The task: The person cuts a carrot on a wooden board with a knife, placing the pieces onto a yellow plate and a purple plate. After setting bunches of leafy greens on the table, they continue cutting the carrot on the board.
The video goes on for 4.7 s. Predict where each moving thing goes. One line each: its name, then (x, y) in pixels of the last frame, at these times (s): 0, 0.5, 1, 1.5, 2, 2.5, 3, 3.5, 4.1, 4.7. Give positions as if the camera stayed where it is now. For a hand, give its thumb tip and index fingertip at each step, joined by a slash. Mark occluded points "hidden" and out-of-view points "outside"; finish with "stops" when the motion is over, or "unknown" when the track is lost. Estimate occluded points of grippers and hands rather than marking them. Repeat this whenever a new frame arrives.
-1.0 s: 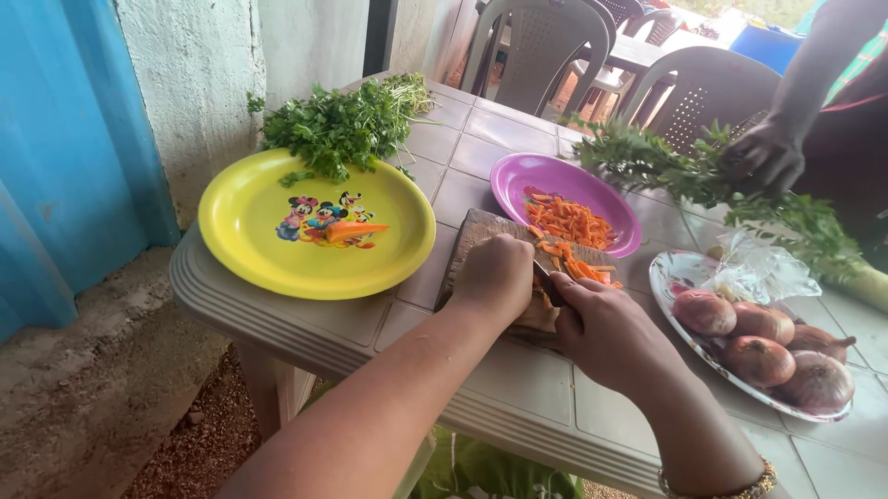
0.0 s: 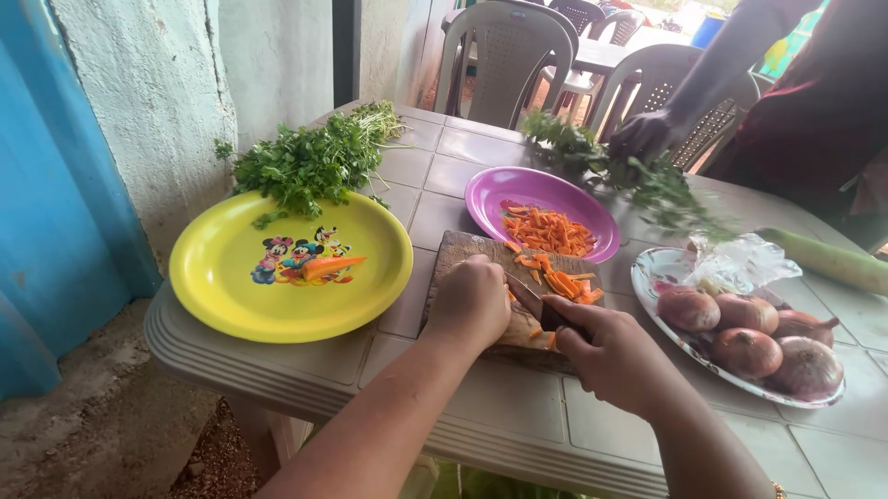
black-handled kitchen knife: (541, 309) (524, 304) (571, 293) (532, 309) (525, 300) (583, 312) (576, 316) (521, 314) (580, 353) (531, 319)
left hand: (500, 285)/(495, 287) (512, 285)/(496, 287) (498, 289)/(493, 290) (498, 294)/(492, 294) (492, 298)/(492, 297) (491, 279)/(490, 267) (490, 282)/(492, 277) (493, 300)/(487, 297) (493, 293)/(491, 290) (472, 271)/(487, 267)
right hand: (554, 333)/(542, 301) (541, 328)/(527, 293) (585, 317)/(564, 299) (549, 332)/(533, 299) (544, 321)/(536, 316) (610, 345)/(586, 306) (596, 338)/(582, 297) (541, 340)/(526, 308) (596, 374)/(574, 337) (556, 337)/(540, 309)

